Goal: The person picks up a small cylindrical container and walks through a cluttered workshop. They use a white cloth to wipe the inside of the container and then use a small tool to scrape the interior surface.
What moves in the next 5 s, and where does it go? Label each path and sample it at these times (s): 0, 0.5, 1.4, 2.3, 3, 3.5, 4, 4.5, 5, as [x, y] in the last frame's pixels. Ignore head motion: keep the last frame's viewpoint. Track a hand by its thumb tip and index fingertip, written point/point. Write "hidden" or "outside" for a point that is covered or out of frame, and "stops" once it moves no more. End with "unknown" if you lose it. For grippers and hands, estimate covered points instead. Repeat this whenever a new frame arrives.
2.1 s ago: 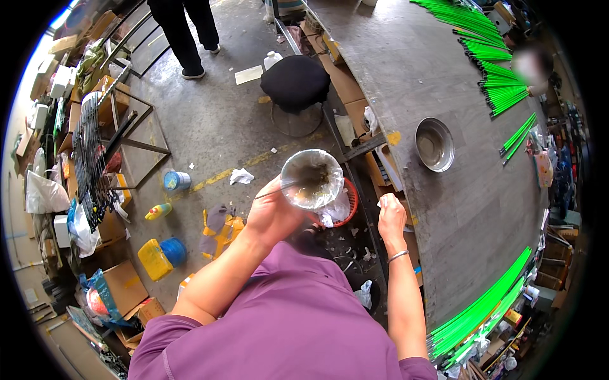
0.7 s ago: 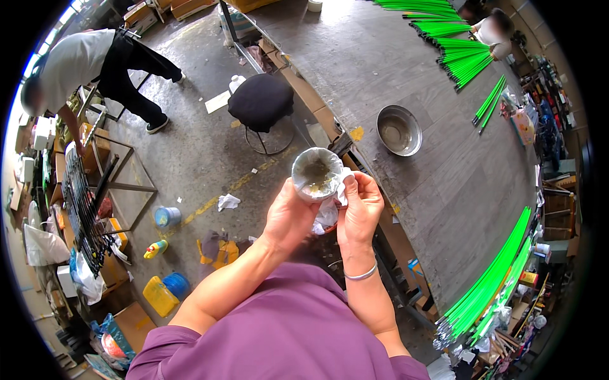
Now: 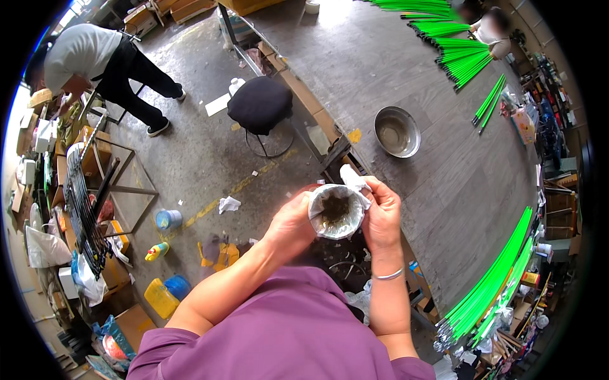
small plastic-lined cup: [335, 211] [347, 252] [349, 178] [357, 168] [337, 169] [351, 184] [344, 177] [320, 159] [317, 162]
crumpled white cloth: [355, 181] [328, 224] [370, 201] [381, 189] [366, 178] [379, 179] [361, 196] [366, 206] [358, 212]
thin metal stirring rod: [317, 215] hidden hidden [341, 184] [319, 181] [332, 194] [327, 191] [300, 173] [293, 176]
left hand: [310, 194]/[327, 194] [334, 225]/[343, 225] [325, 178]/[342, 167] [325, 175]/[341, 165] [317, 178]/[325, 165] [322, 188]/[333, 171] [316, 183]/[327, 174] [297, 169]/[307, 155] [291, 171]/[303, 162]
right hand: [360, 190]/[355, 184] [340, 227]/[331, 226] [365, 206]/[372, 197] [380, 183]/[383, 178] [364, 187]/[368, 180] [381, 182]/[384, 174] [357, 205]/[361, 197] [382, 206]/[380, 191] [378, 195]/[364, 200]

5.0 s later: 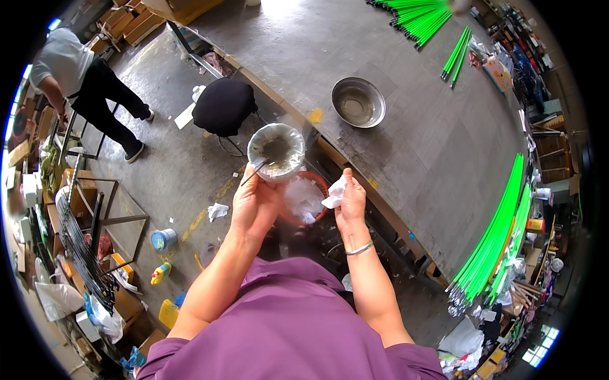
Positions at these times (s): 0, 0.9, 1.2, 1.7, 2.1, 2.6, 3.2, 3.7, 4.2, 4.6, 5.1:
small plastic-lined cup: [276, 152] [306, 157] [312, 160] [315, 159] [308, 171] [302, 166] [299, 170] [296, 177] [296, 183] [302, 185] [304, 189]
crumpled white cloth: [335, 193] [368, 182] [400, 162] [376, 143] stops
thin metal stirring rod: [255, 171] [283, 169] [292, 172] [300, 173] [320, 177] [302, 187] [306, 191] [301, 197] [303, 205] [315, 190] [316, 193]
left hand: [252, 167]/[262, 155] [276, 166]/[287, 154] [282, 165]/[294, 154] [285, 165]/[295, 162] [278, 170]/[289, 169] [273, 168]/[283, 165] [270, 172]/[280, 170] [266, 177]/[280, 174] [267, 182]/[276, 182] [271, 183]/[282, 182] [274, 187]/[286, 183]
right hand: [352, 171]/[339, 179] [381, 179]/[371, 181] [394, 162]/[398, 164] [303, 201]/[298, 186] [343, 186]/[342, 182] [328, 197]/[328, 198] [332, 195]/[329, 194] [332, 205]/[329, 203] [331, 211]/[327, 209] [337, 198]/[335, 198] [338, 204]/[336, 206]

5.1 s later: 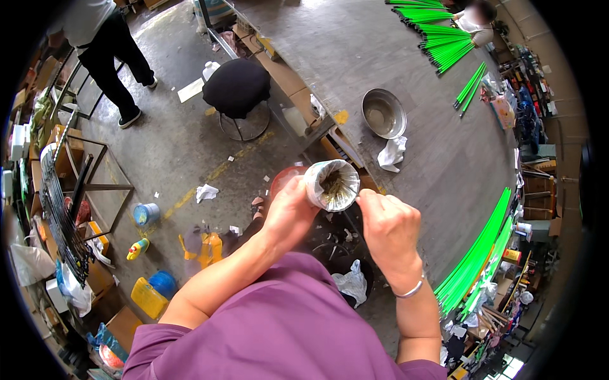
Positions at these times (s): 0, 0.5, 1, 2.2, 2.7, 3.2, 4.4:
thin metal stirring rod: [349, 191] [335, 207] [332, 205] [336, 208] [349, 203] [357, 194] [348, 194]
left hand: [304, 179]/[315, 176] [302, 185]/[313, 181] [296, 185]/[312, 180] [301, 177]/[322, 170] [305, 177]/[323, 173] [305, 175]/[328, 171] [295, 173]/[322, 167]
right hand: [368, 205]/[368, 207] [360, 217]/[360, 222] [356, 221]/[354, 222] [361, 214]/[362, 214] [365, 209]/[368, 213] [364, 205]/[367, 211] [362, 211]/[363, 213]

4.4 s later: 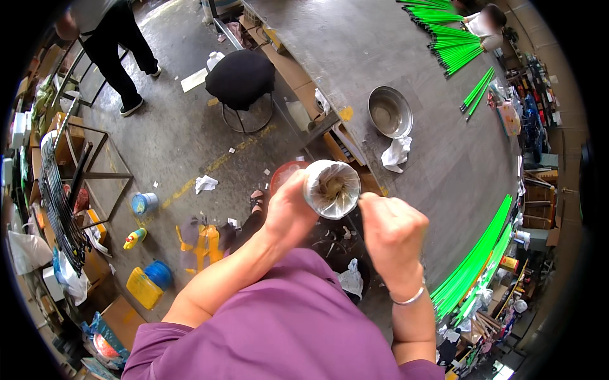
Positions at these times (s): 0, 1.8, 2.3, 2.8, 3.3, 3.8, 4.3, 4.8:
small plastic-lined cup: [332, 189] [328, 181] [322, 183] [320, 186] stops
thin metal stirring rod: [351, 195] [355, 181] [337, 190] [336, 200] [330, 202] [345, 190] [335, 190] [330, 200]
left hand: [297, 170]/[326, 165] [295, 166]/[318, 160] [290, 169]/[310, 164] [288, 170]/[309, 164] [288, 168]/[308, 162] [287, 167]/[308, 162] [287, 170]/[310, 163] [293, 172]/[313, 169]
right hand: [365, 214]/[366, 216] [373, 196]/[376, 205] [355, 213]/[357, 220] [357, 212]/[359, 210] [348, 214]/[353, 214] [354, 209]/[358, 208] [357, 202]/[359, 209] [357, 214]/[357, 217]

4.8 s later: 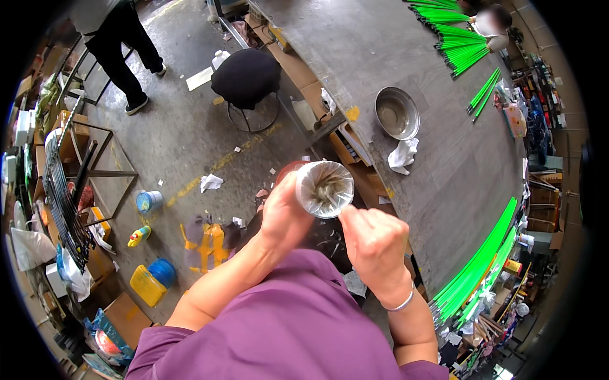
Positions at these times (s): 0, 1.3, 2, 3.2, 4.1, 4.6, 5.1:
small plastic-lined cup: [324, 189] [325, 192] [324, 190] [320, 189] [312, 192] stops
thin metal stirring rod: [334, 202] [341, 205] [333, 203] [333, 187] [326, 206] [312, 208] [325, 193]
left hand: [297, 173]/[317, 171] [295, 176]/[317, 172] [288, 171]/[317, 167] [286, 163]/[316, 164] [291, 170]/[309, 171] [285, 168]/[308, 168] [281, 165]/[309, 165]
right hand: [361, 216]/[361, 219] [362, 211]/[366, 219] [358, 215]/[360, 220] [351, 213]/[347, 204] [350, 225]/[347, 220] [345, 222]/[343, 223] [348, 210]/[350, 210]

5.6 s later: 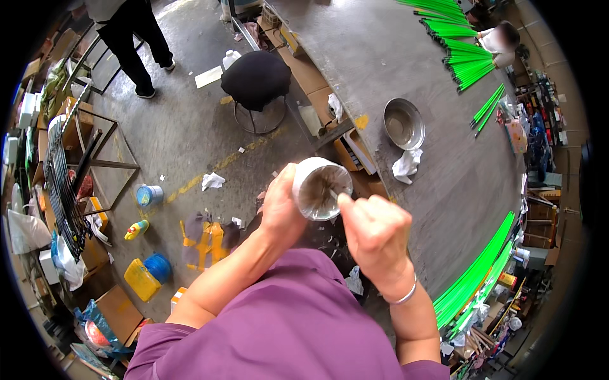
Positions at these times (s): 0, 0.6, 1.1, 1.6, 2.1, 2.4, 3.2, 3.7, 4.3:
thin metal stirring rod: [333, 193] [344, 195] [324, 205] [337, 192] [330, 192] [320, 195] [329, 204] [332, 199] [328, 189]
right hand: [354, 215]/[350, 207] [358, 210]/[359, 213] [346, 214]/[350, 220] [355, 210]/[356, 217] [349, 208]/[346, 204] [349, 215]/[347, 213] [355, 208]/[357, 210] [350, 208]/[350, 210] [350, 203]/[349, 203]

